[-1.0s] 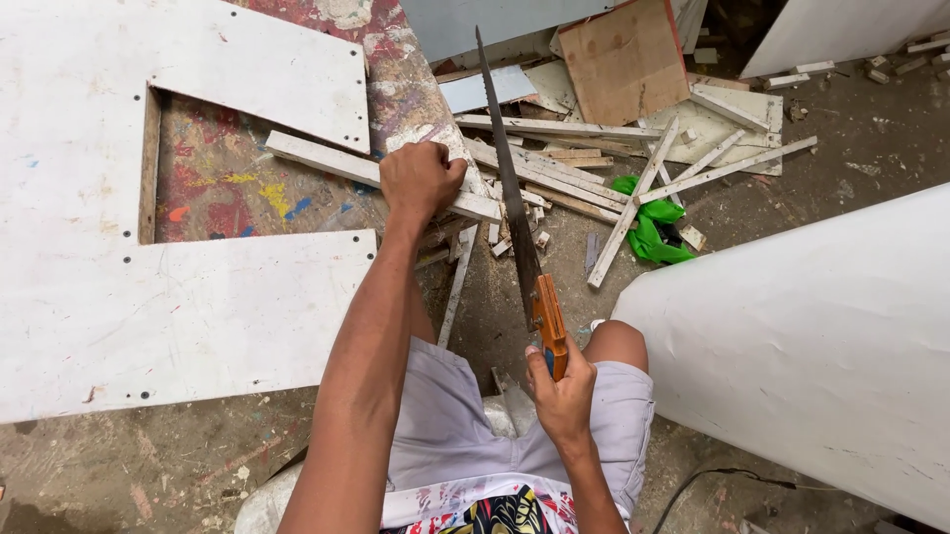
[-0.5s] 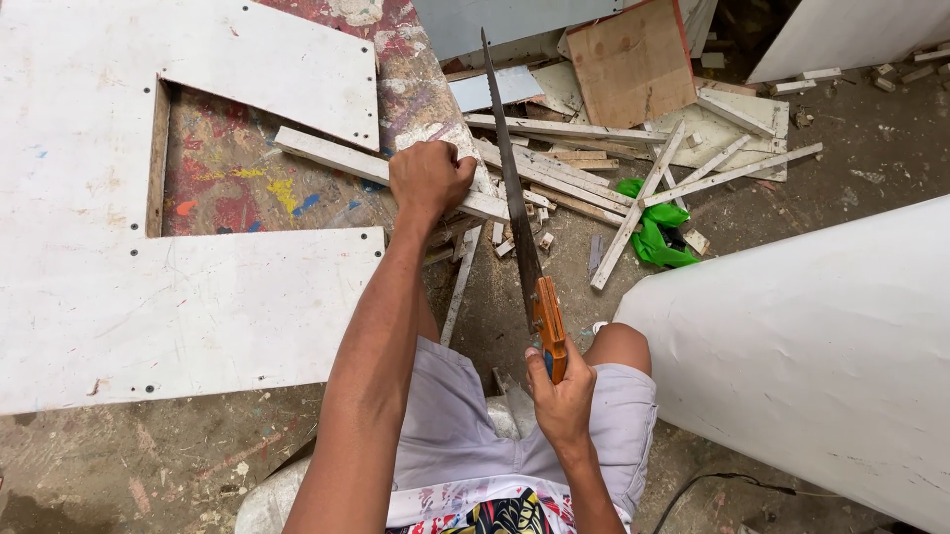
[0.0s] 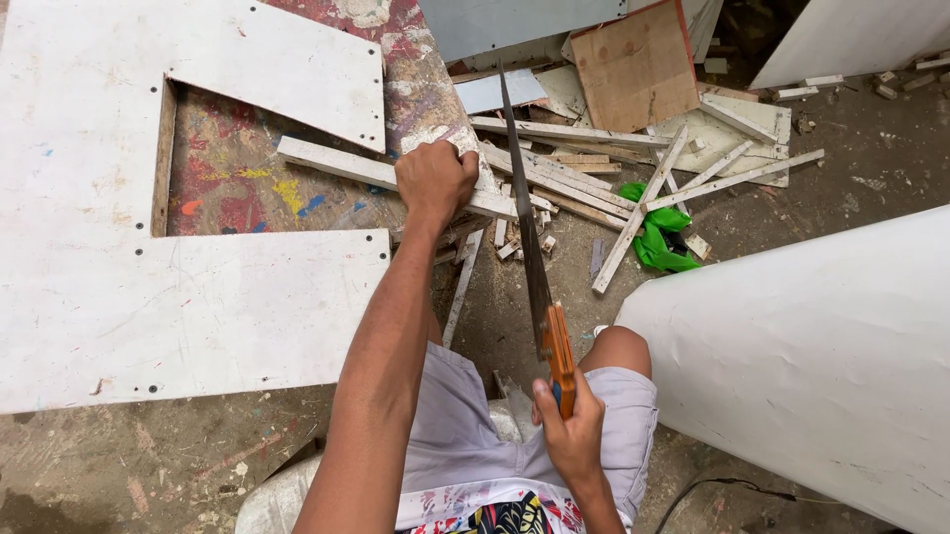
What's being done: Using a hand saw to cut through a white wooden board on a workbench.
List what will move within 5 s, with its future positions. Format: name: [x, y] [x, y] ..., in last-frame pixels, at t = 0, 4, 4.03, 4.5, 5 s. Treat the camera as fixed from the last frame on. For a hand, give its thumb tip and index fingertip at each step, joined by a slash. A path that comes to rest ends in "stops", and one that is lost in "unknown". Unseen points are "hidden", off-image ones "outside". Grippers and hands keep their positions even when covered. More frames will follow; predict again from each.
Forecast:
hand saw with orange handle: [537, 279] [577, 328] [582, 315] [567, 356] [560, 345]
white wooden strip: [398, 177] [394, 162] [392, 170] [409, 155] [399, 151]
left hand: [465, 151]/[453, 174] [486, 134]/[472, 155] [483, 132]/[471, 154] [448, 132]/[400, 100] [430, 136]/[379, 117]
right hand: [537, 385]/[541, 395] [592, 457]/[629, 410] [594, 440]/[636, 390] [594, 501]/[630, 448] unknown

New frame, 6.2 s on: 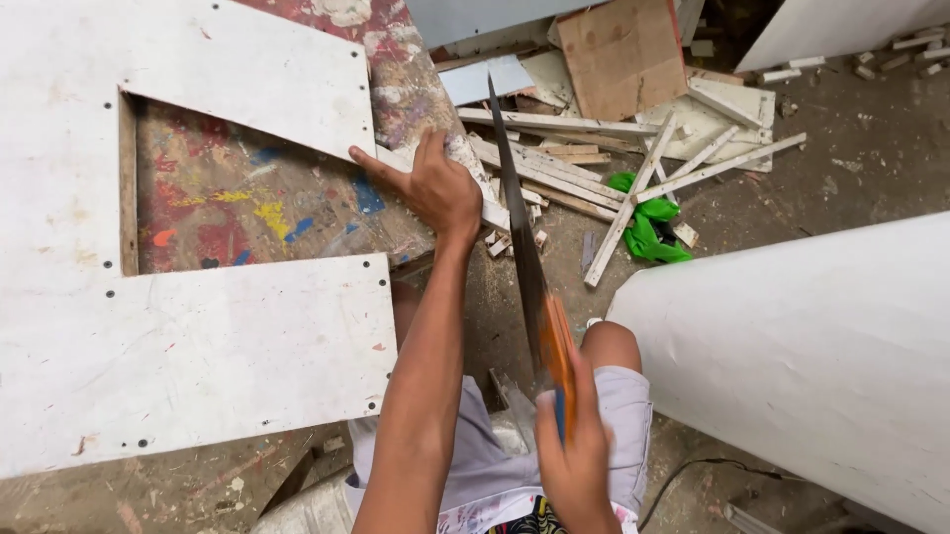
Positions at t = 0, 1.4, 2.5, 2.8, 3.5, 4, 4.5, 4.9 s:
hand saw with orange handle: [531, 282] [570, 366] [580, 372] [525, 203] [571, 359] [517, 181] [510, 156] [521, 192]
white wooden strip: [404, 171] [385, 176] [383, 169] [388, 165] [394, 167] [388, 165] stops
left hand: [437, 160]/[438, 133] [437, 148]/[454, 152] [434, 157]/[427, 128] [433, 154]/[439, 135] [444, 158]/[433, 128] [440, 159]/[417, 119] [431, 152]/[434, 131] [420, 148]/[427, 125]
right hand: [549, 398]/[573, 351] [602, 482]/[630, 437] [605, 455]/[631, 412] [554, 323]/[581, 265] [619, 489]/[624, 427] [543, 308]/[564, 255] [545, 270]/[558, 206] [557, 318]/[577, 261]

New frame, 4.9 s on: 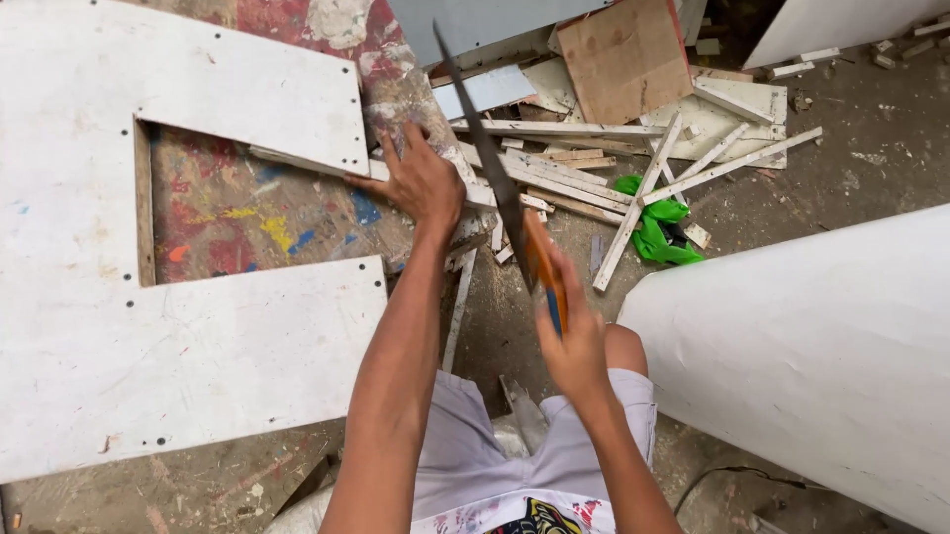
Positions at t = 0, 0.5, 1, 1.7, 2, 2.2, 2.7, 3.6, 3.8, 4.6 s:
hand saw with orange handle: [505, 193] [486, 160] [547, 316] [483, 158] [545, 333] [518, 278] [497, 193] [551, 328] [540, 319] [541, 334]
left hand: [413, 155]/[419, 133] [424, 154]/[433, 133] [434, 157]/[412, 120] [420, 160]/[434, 146] [420, 157]/[429, 144] [426, 158]/[438, 150] [427, 158]/[427, 138] [448, 162]/[436, 142] [449, 161]/[436, 144] [455, 158]/[435, 143]
right hand: [545, 315]/[561, 258] [521, 265]/[532, 196] [593, 440]/[605, 384] [511, 261]/[521, 198] [571, 428]/[586, 374] [559, 375]/[571, 312] [519, 308]/[538, 254] [563, 410]/[560, 415] [553, 397]/[550, 406] [554, 400]/[554, 415]

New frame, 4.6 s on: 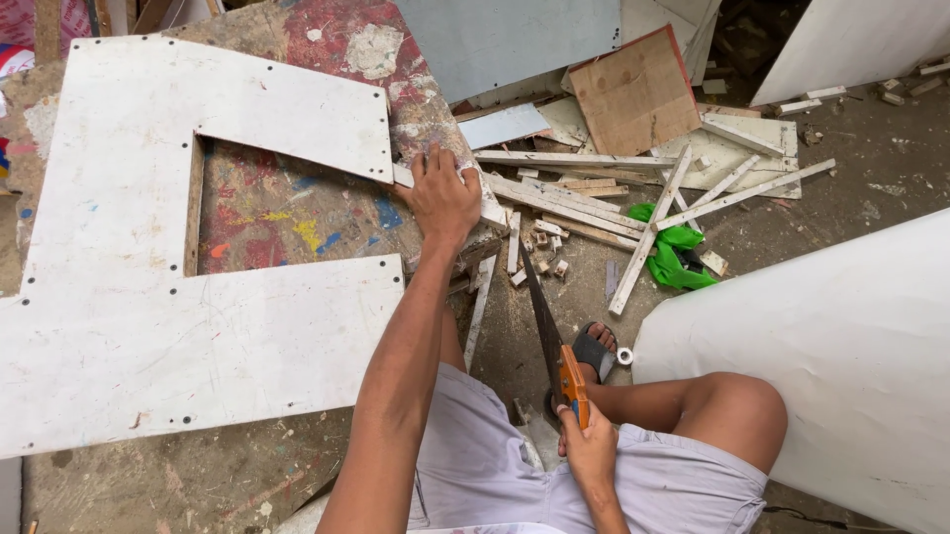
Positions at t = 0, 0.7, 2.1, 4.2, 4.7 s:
hand saw with orange handle: [551, 341] [529, 243] [550, 308] hidden hidden
left hand: [469, 170]/[452, 158] [466, 169]/[452, 161] [461, 167]/[449, 150] [489, 165]/[490, 167] [475, 162]/[479, 155]
right hand: [563, 407]/[563, 423] [543, 346]/[542, 351] [564, 412]/[571, 412] unknown

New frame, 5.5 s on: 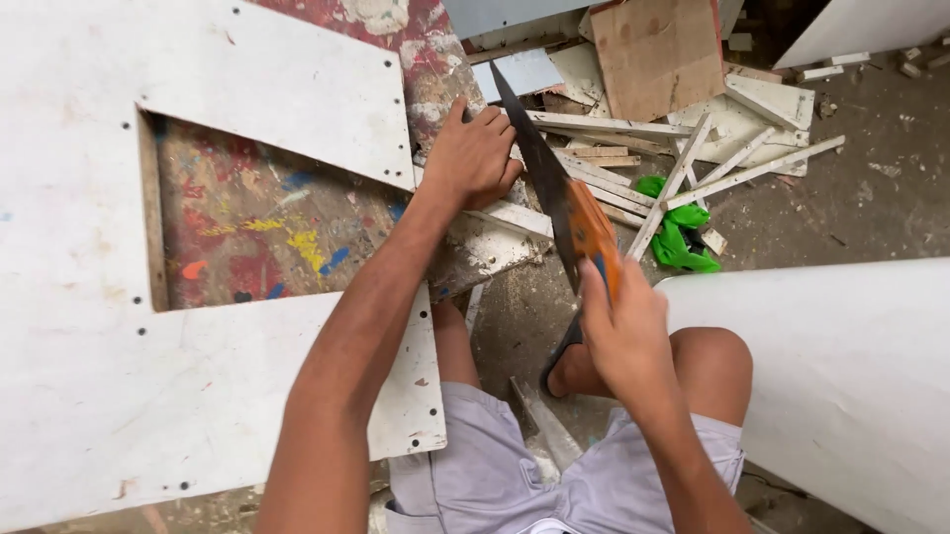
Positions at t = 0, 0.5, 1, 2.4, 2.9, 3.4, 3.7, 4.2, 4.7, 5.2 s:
hand saw with orange handle: [554, 193] [555, 199] hidden [615, 374] [590, 184] [674, 257] [647, 291] [584, 299] [581, 299] [599, 322]
white wooden strip: [427, 185] [420, 183] [433, 193] [430, 190] [415, 179] [418, 187] [420, 196] [415, 206] [413, 213] [421, 209]
left hand: [523, 161]/[501, 150] [472, 144]/[466, 140] [482, 155]/[474, 171] [477, 148]/[468, 163] [476, 149]/[463, 163] [474, 147]/[467, 173] [483, 166]/[475, 180] [490, 184]/[490, 175] [493, 174]/[479, 180] [519, 171]/[510, 212]

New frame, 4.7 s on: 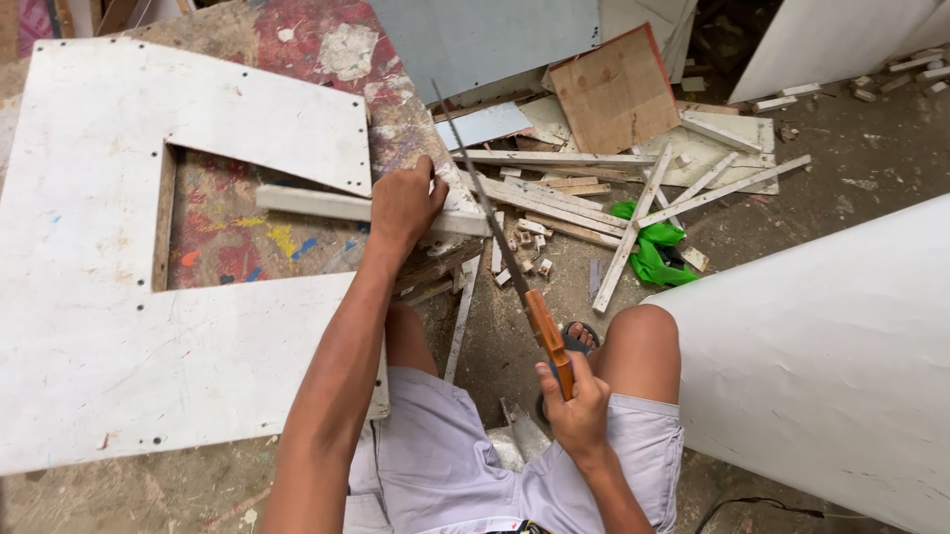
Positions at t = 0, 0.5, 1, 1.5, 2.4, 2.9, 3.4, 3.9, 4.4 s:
hand saw with orange handle: [512, 267] [516, 273] [506, 240] [492, 205] [508, 209] [496, 242] [542, 360] [493, 283] [533, 268]
left hand: [439, 176]/[429, 182] [460, 170]/[455, 206] [455, 179]/[453, 205] [453, 182]/[452, 205] [444, 181]/[439, 203] [440, 174]/[438, 201] [442, 171]/[441, 198] [439, 172]/[438, 199] [458, 174]/[455, 203]
right hand: [541, 368]/[549, 370] [542, 371]/[548, 385] [541, 322]/[547, 338] [524, 286]/[527, 296] [543, 309]/[542, 317] [525, 330]/[529, 339] [583, 480]/[587, 486] [499, 391]/[505, 389] [554, 366]/[558, 376]

